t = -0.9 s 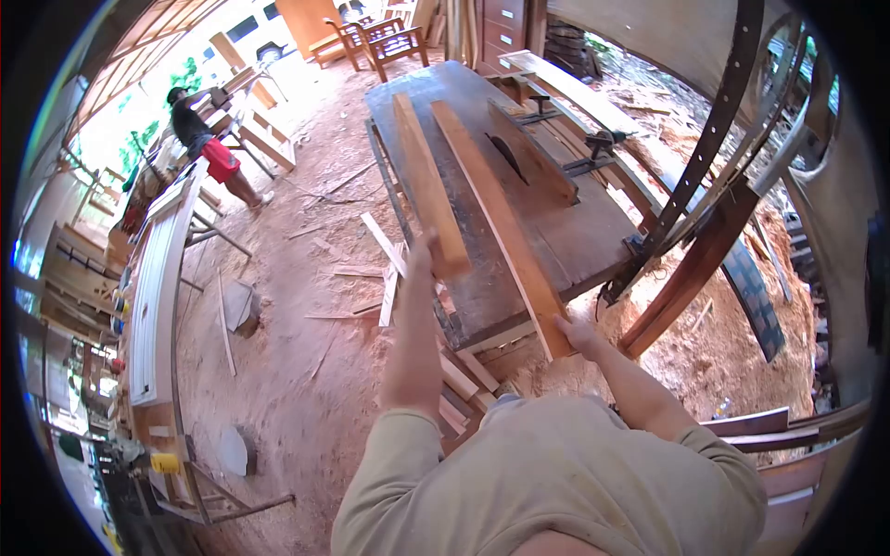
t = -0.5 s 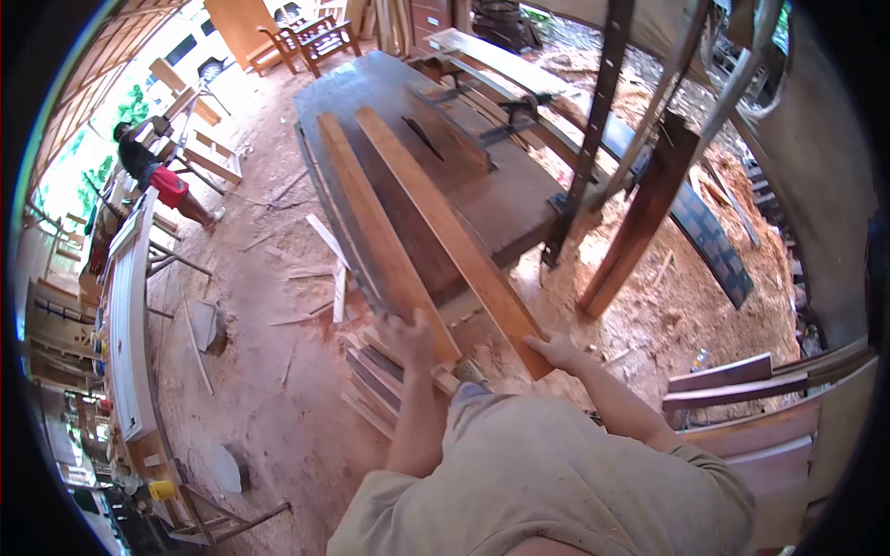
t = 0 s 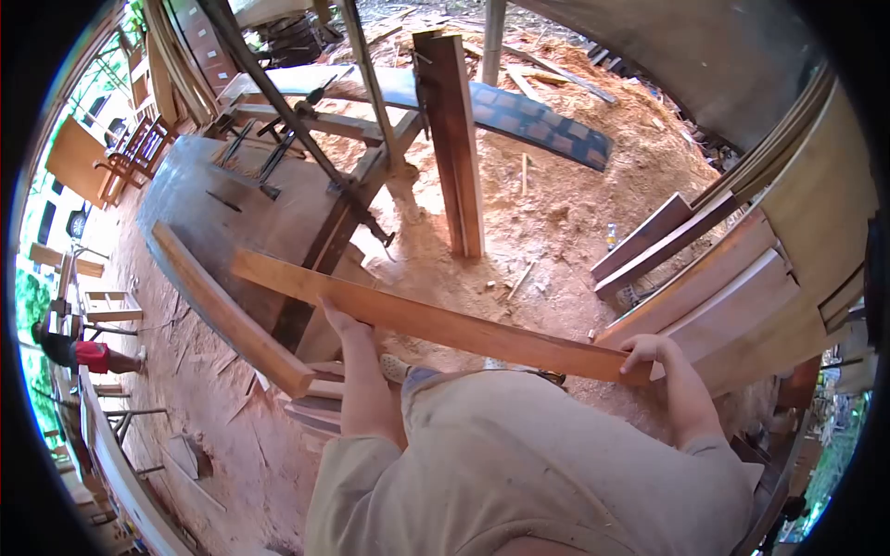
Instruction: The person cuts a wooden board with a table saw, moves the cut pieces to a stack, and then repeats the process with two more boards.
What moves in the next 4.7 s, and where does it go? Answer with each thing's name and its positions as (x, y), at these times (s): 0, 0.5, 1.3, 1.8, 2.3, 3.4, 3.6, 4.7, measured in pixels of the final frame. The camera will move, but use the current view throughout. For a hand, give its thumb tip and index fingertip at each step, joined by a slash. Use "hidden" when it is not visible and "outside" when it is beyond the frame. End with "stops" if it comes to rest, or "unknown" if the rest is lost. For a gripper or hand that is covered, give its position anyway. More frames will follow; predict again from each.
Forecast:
flat orange-brown wooden board: (434, 324) (495, 172) (508, 125) (475, 131) (463, 139) stops
thick orange-brown wooden board: (220, 311) (220, 311) (220, 311) (220, 311) (223, 312) (352, 255) (342, 251) (315, 239)
left hand: (320, 292)/(342, 280) (492, 187)/(503, 182) (393, 282)/(395, 285) (392, 418)/(402, 420) (268, 374)/(288, 374) (356, 251)/(353, 264) (337, 242)/(336, 256) (306, 226)/(306, 235)
right hand: (619, 369)/(615, 358) (587, 158)/(594, 121) (511, 110)/(521, 98) (480, 149)/(484, 148) (405, 311)/(410, 311) (608, 326)/(590, 335) (603, 341)/(584, 352) (566, 323)/(556, 327)

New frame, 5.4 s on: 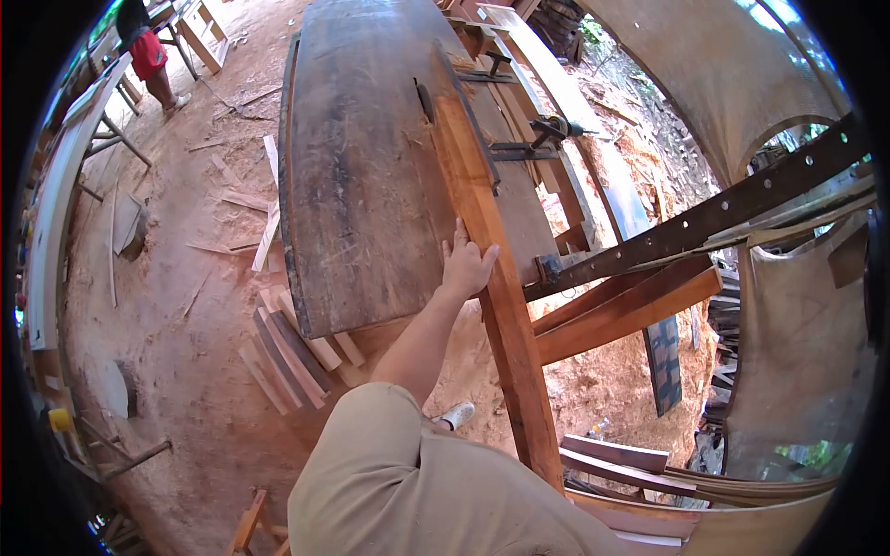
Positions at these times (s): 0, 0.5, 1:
thick orange-brown wooden board: (499, 275) (494, 260) (491, 252)
left hand: (495, 245)/(475, 238) (492, 230)/(473, 226) (485, 208)/(466, 203)

